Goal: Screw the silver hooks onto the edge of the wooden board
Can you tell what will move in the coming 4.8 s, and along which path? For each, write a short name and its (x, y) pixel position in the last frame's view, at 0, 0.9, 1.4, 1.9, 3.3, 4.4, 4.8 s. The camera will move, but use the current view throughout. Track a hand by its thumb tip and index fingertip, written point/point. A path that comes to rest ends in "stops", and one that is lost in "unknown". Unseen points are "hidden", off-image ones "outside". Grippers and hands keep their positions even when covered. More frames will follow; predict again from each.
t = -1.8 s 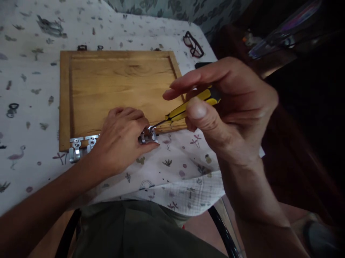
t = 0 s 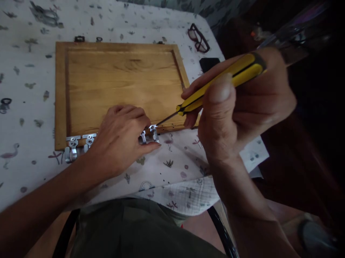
yellow and black screwdriver: (199, 100) (182, 102) (179, 103) hidden (186, 106) (185, 99) (186, 100)
right hand: (210, 81)/(195, 90) (162, 100)/(173, 103) (169, 111)/(168, 109) unknown

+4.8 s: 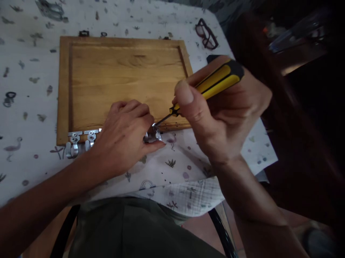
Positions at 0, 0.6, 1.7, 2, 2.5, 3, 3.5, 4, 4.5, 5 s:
yellow and black screwdriver: (194, 95) hidden hidden (203, 96) (193, 98) (205, 98) hidden (187, 92) (186, 96) (190, 98)

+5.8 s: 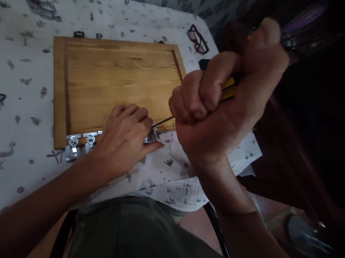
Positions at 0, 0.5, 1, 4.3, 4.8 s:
yellow and black screwdriver: (194, 106) (182, 100) (187, 106) hidden hidden
left hand: (158, 141)/(147, 133) (158, 141)/(150, 132) (159, 139)/(148, 133) (151, 141)/(149, 121) unknown

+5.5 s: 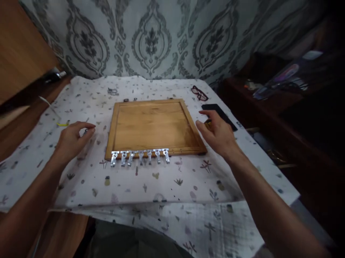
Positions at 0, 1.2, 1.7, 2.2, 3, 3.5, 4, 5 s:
yellow and black screwdriver: (209, 124) hidden hidden (204, 128) (209, 135) stops
silver hook: hidden hidden hidden hidden (158, 161) (184, 158) (177, 151) (177, 152)
left hand: (94, 129)/(95, 128) (112, 95)/(109, 91) unknown

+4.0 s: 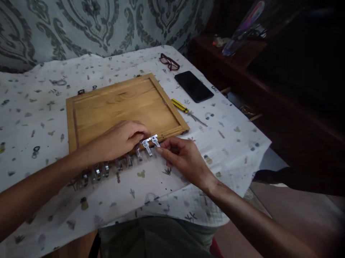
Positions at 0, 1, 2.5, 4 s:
left hand: (142, 135)/(148, 142) (151, 152)/(143, 147) (157, 141)/(147, 147) (155, 150)/(150, 148)
right hand: (154, 149)/(161, 153) (153, 149)/(161, 155) (156, 148)/(159, 153) (168, 150)/(158, 141)

